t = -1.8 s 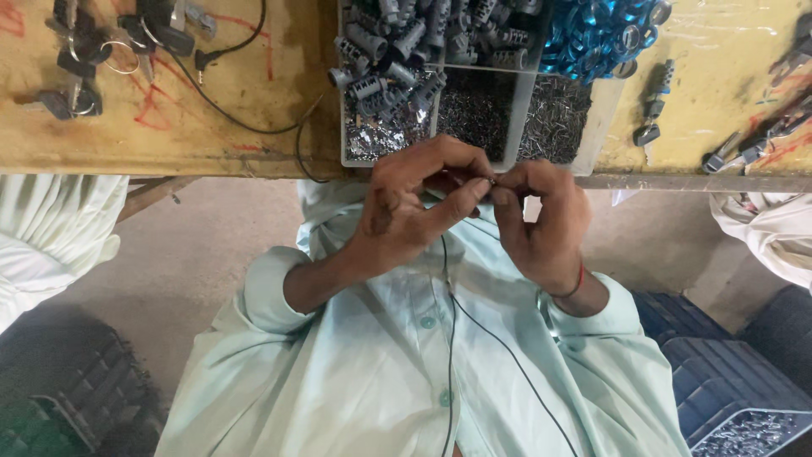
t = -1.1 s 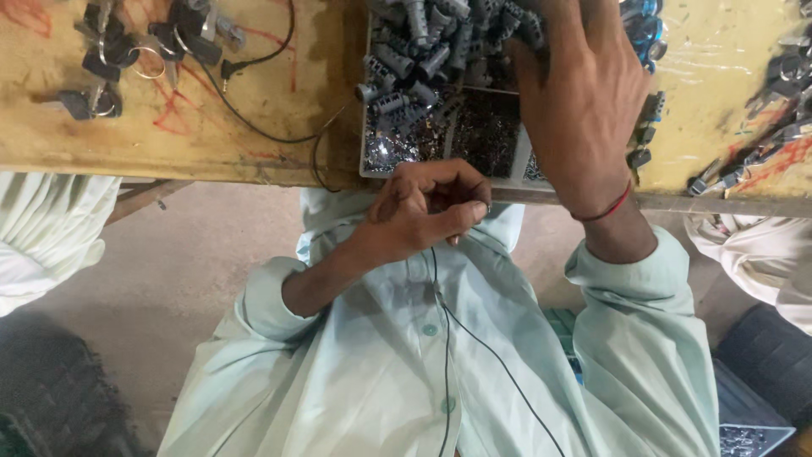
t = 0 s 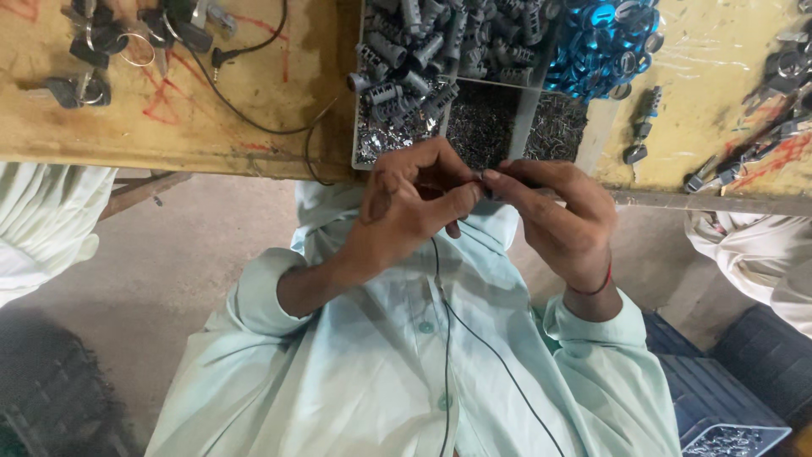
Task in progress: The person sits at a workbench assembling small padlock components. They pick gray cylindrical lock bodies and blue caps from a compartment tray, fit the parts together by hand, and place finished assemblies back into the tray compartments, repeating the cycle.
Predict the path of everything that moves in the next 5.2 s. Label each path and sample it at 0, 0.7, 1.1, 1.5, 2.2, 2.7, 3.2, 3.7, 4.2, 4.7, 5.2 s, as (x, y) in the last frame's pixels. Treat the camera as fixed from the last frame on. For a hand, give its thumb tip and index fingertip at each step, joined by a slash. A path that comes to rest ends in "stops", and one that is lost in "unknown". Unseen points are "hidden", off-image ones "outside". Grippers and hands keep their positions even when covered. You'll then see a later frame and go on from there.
gray lock cylinder: (483, 185) (498, 188) (507, 190) (503, 197) (497, 209) (488, 211) hidden hidden hidden (479, 199) hidden
shiny blue cap: hidden hidden (518, 199) (498, 204) (511, 210) (502, 211) (507, 213) (489, 212) (480, 197) (492, 201) hidden
black keys on a ring with a lock cylinder: (642, 129) (642, 129) (642, 129) (642, 129) (630, 134) (538, 174) (548, 180) (515, 192) (504, 194) (517, 183) (503, 181)
left hand: (478, 189)/(470, 186) (494, 216)/(496, 205) (492, 213)/(486, 208) (487, 224)/(501, 207) (508, 220)/(519, 192) (494, 220)/(508, 187) (490, 218)/(505, 194) (487, 224)/(495, 196) (470, 211)/(478, 188) (493, 217)/(502, 178) (488, 214)/(494, 188)
right hand: (510, 190)/(495, 180) (627, 86)/(629, 89) (531, 200)/(526, 184) (506, 216)/(520, 184) (638, 150)/(668, 147) (541, 206)/(593, 197) (540, 202)/(577, 214) (509, 206)/(545, 215) (467, 234)/(506, 190) (513, 214)/(543, 193) (483, 229)/(517, 185)

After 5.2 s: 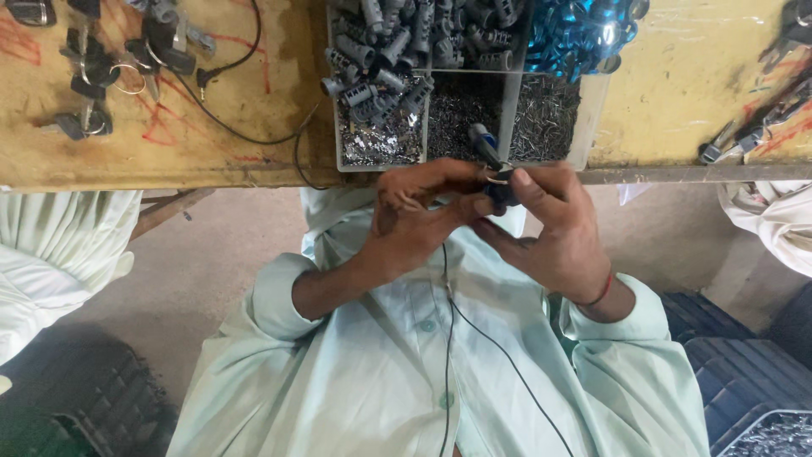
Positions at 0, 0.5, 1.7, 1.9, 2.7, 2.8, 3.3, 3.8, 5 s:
left hand: (487, 205)/(491, 178) (431, 202)/(440, 204) (436, 184)/(439, 186) (432, 185)/(435, 187) (399, 165)/(390, 157) (391, 161)/(381, 153) (393, 161)/(381, 156) (414, 169)/(418, 153) (496, 228)/(505, 219)
right hand: (486, 220)/(513, 172) (670, 114)/(683, 102) (651, 126)/(642, 112) (647, 125)/(640, 116) (595, 148)/(611, 145) (572, 148)/(583, 143) (476, 146)/(487, 141) (486, 159)/(487, 156) (519, 216)/(527, 196)

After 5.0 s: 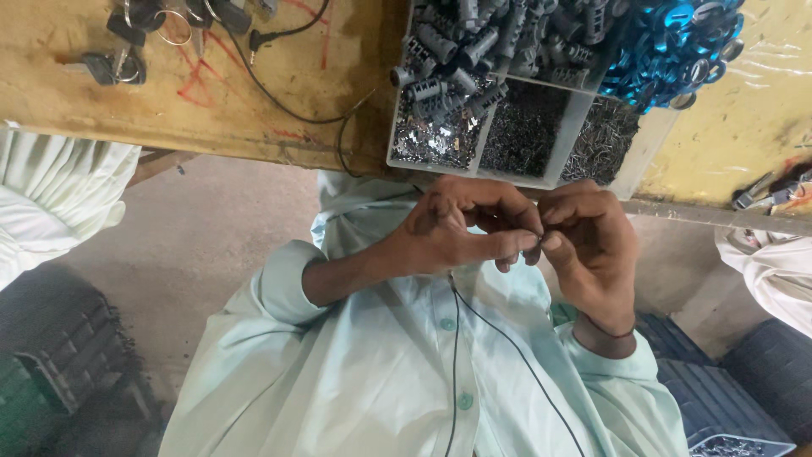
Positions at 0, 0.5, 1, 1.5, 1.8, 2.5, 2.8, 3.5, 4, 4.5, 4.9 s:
left hand: (527, 243)/(535, 234) (513, 221)/(520, 195) (512, 220)/(525, 203) (503, 213)/(511, 198) (509, 209)/(515, 194) (509, 216)/(517, 198) (501, 218)/(509, 203) (497, 213)/(503, 206) (507, 211)/(500, 199) (506, 214)/(490, 207) (522, 213)/(525, 183)
right hand: (546, 232)/(559, 214) (547, 215)/(534, 214) (537, 206)/(538, 201) (562, 174)/(573, 163) (593, 161)/(603, 157) (527, 214)/(540, 205) (519, 213)/(533, 206) (596, 71)/(614, 47) (515, 208)/(530, 187) (540, 207)/(528, 191) (522, 212)/(537, 180)

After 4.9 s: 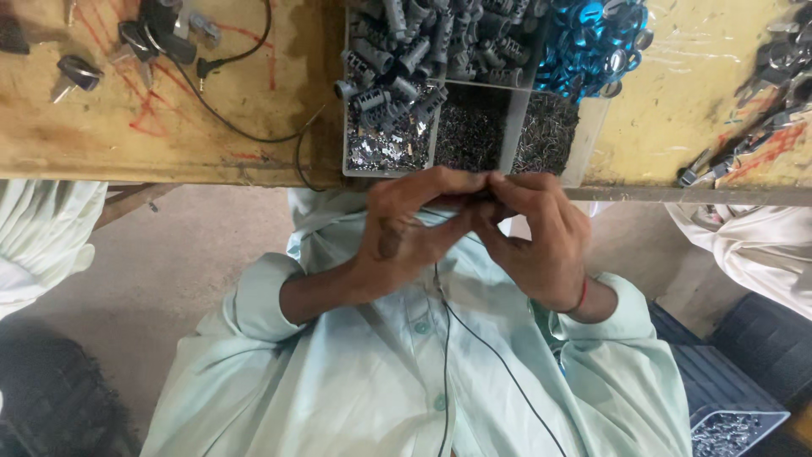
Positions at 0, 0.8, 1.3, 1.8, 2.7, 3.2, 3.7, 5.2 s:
gray lock cylinder: (484, 199) (493, 190) (464, 222) hidden hidden (462, 211) (662, 131) (647, 100)
shiny blue cap: hidden (504, 196) (491, 192) (477, 188) (488, 197) (481, 212) (678, 135) (642, 115)
black key on a ring: hidden hidden hidden hidden (695, 142) (695, 139) (696, 136) (632, 134)
left hand: (484, 210)/(482, 181) (478, 211)/(476, 207) (462, 229)/(477, 199) (466, 196)/(479, 172) (471, 201)/(490, 180) (467, 224)/(484, 199) (438, 184)/(437, 156) (436, 165)/(439, 149)
right hand: (485, 209)/(493, 176) (517, 197)/(517, 186) (472, 222)/(484, 190) (745, 48)/(765, 22) (694, 130)/(698, 127) (509, 216)/(498, 186) (650, 151)/(686, 89) (479, 144)/(485, 136)

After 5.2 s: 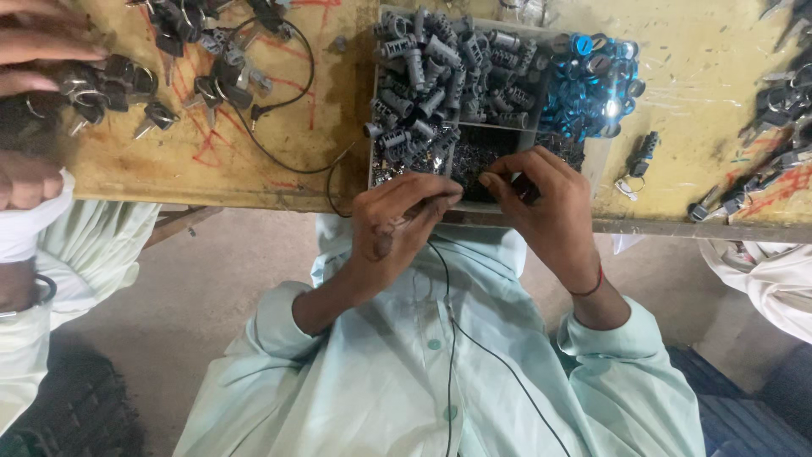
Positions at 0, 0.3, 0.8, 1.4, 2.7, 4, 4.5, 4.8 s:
left hand: (452, 197)/(455, 182) (475, 196)/(480, 180) (480, 208)/(484, 188) (482, 209)/(487, 198) (485, 226)/(494, 221) (487, 230)/(493, 226) (483, 237)/(489, 233) (486, 226)/(483, 223)
right hand: (493, 179)/(500, 172) (500, 190)/(494, 188) (501, 201)/(504, 193) (544, 192)/(554, 190) (508, 225)/(509, 224) (537, 99)/(547, 87) (504, 226)/(512, 193) (514, 219)/(509, 202)

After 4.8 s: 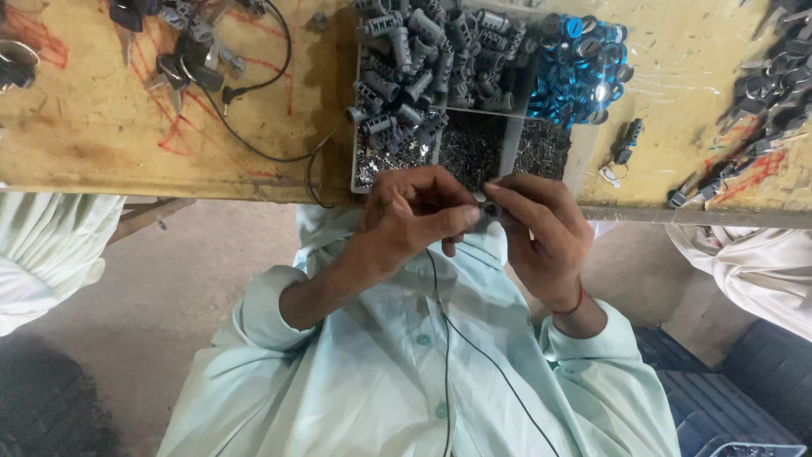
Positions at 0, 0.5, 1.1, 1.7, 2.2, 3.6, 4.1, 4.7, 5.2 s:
gray lock cylinder: (490, 208) (482, 225) (485, 211) hidden hidden (494, 208) (491, 212) (481, 227) (473, 217)
shiny blue cap: hidden hidden hidden hidden hidden (510, 200) (499, 201) (493, 210) (488, 219)
left hand: (472, 216)/(469, 213) (471, 233)/(462, 232) (471, 212)/(465, 209) (474, 222)/(475, 204) (473, 207)/(478, 191) (473, 228)/(480, 220) (477, 229)/(480, 221) (476, 237)/(494, 209) (483, 222)/(491, 200)
right hand: (500, 208)/(496, 191) (494, 221)/(485, 209) (497, 217)/(494, 196) (487, 215)/(493, 199) (597, 76)/(605, 59) (526, 213)/(517, 194) (512, 199)/(525, 195) (495, 229)/(488, 196) (597, 180)/(612, 177)

